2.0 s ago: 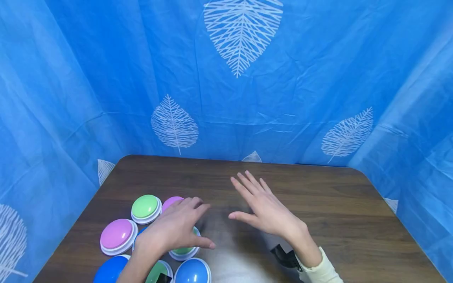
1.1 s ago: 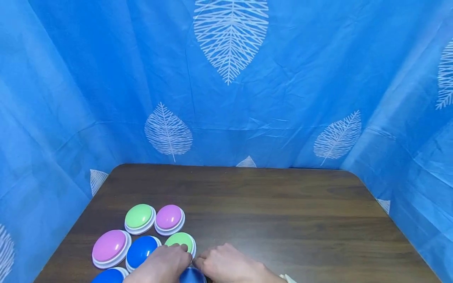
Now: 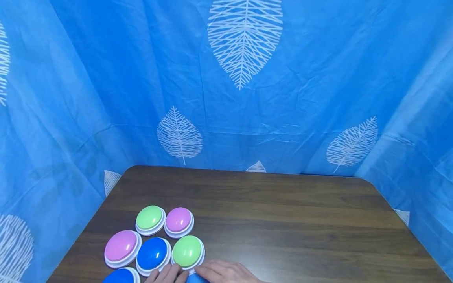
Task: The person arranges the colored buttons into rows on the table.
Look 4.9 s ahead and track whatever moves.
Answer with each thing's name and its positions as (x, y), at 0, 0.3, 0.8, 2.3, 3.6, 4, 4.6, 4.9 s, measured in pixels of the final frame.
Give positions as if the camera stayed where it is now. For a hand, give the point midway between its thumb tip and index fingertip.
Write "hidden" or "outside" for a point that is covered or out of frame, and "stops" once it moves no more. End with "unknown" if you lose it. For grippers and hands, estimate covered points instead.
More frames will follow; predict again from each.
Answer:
light blue button: (195, 280) (195, 279) (195, 280) (208, 265) (229, 213) (222, 214) stops
left hand: outside outside outside (205, 269) (226, 215) (219, 215) (216, 217) (216, 216)
right hand: outside outside outside (215, 266) (233, 213) (226, 213) (222, 215) (222, 215)

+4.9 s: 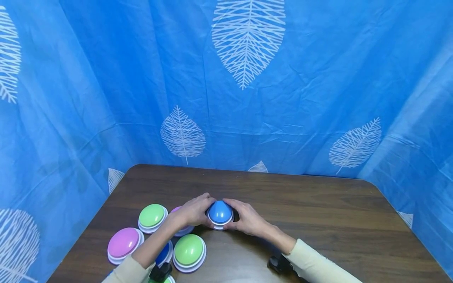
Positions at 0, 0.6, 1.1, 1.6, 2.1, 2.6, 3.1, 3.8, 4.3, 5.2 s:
green button: (189, 252) (189, 252) (189, 252) (189, 252) (186, 254) (186, 252) (186, 252) (206, 234) (224, 225) (249, 216)
left hand: (218, 215) (217, 213) (207, 233) (192, 255) (188, 256) (184, 257) (186, 255) (205, 236) (224, 226) (246, 217)
right hand: (224, 214) (222, 211) (213, 225) (202, 249) (197, 255) (193, 251) (192, 250) (213, 232) (231, 223) (255, 215)

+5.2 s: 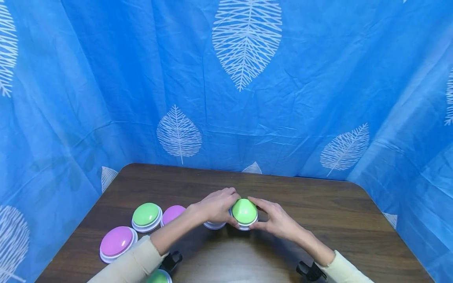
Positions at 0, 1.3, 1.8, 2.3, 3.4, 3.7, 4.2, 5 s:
left hand: (241, 216) (239, 219) (240, 220) (232, 216) (155, 278) unknown
right hand: (249, 213) (246, 216) (246, 216) (244, 213) (184, 266) (170, 278) outside outside

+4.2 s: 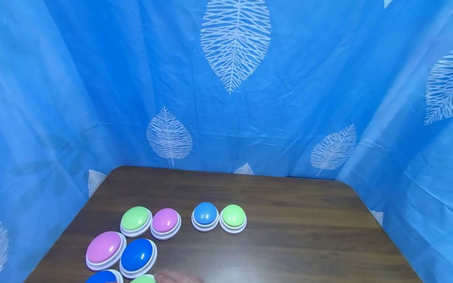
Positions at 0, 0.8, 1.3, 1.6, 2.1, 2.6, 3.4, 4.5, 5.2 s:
green button: (144, 280) outside (143, 282) (148, 282) (170, 275) (195, 254) (225, 229) (253, 222) (265, 220)
right hand: outside outside outside outside (178, 273) (202, 254) (231, 231) (256, 223) (269, 221)

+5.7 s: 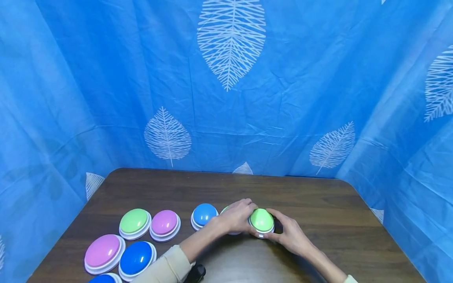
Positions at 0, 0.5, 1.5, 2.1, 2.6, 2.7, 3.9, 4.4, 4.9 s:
pink button: (165, 224) (165, 224) (165, 224) (165, 224) (158, 221) (158, 221) (162, 214) (179, 204) (199, 201)
left hand: (260, 224) (260, 223) (202, 208) (165, 220) (158, 226) (158, 226) (164, 221) (182, 211) (201, 205)
right hand: (266, 223) (265, 223) (225, 206) (182, 211) (167, 217) (166, 217) (167, 216) (186, 206) (206, 202)

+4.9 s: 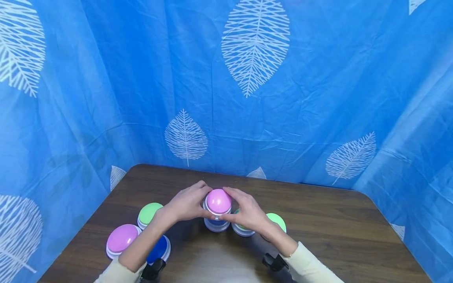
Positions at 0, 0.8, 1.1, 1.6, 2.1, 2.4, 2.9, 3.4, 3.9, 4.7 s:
pink button: (218, 203) (249, 204) (260, 204) (285, 210) (305, 221) (309, 225) (305, 229) stops
left hand: (216, 206) (247, 207) (257, 209) (283, 214) (300, 225) (304, 230) (300, 235) stops
right hand: (221, 203) (252, 206) (265, 207) (291, 212) (309, 223) (313, 228) (309, 231) stops

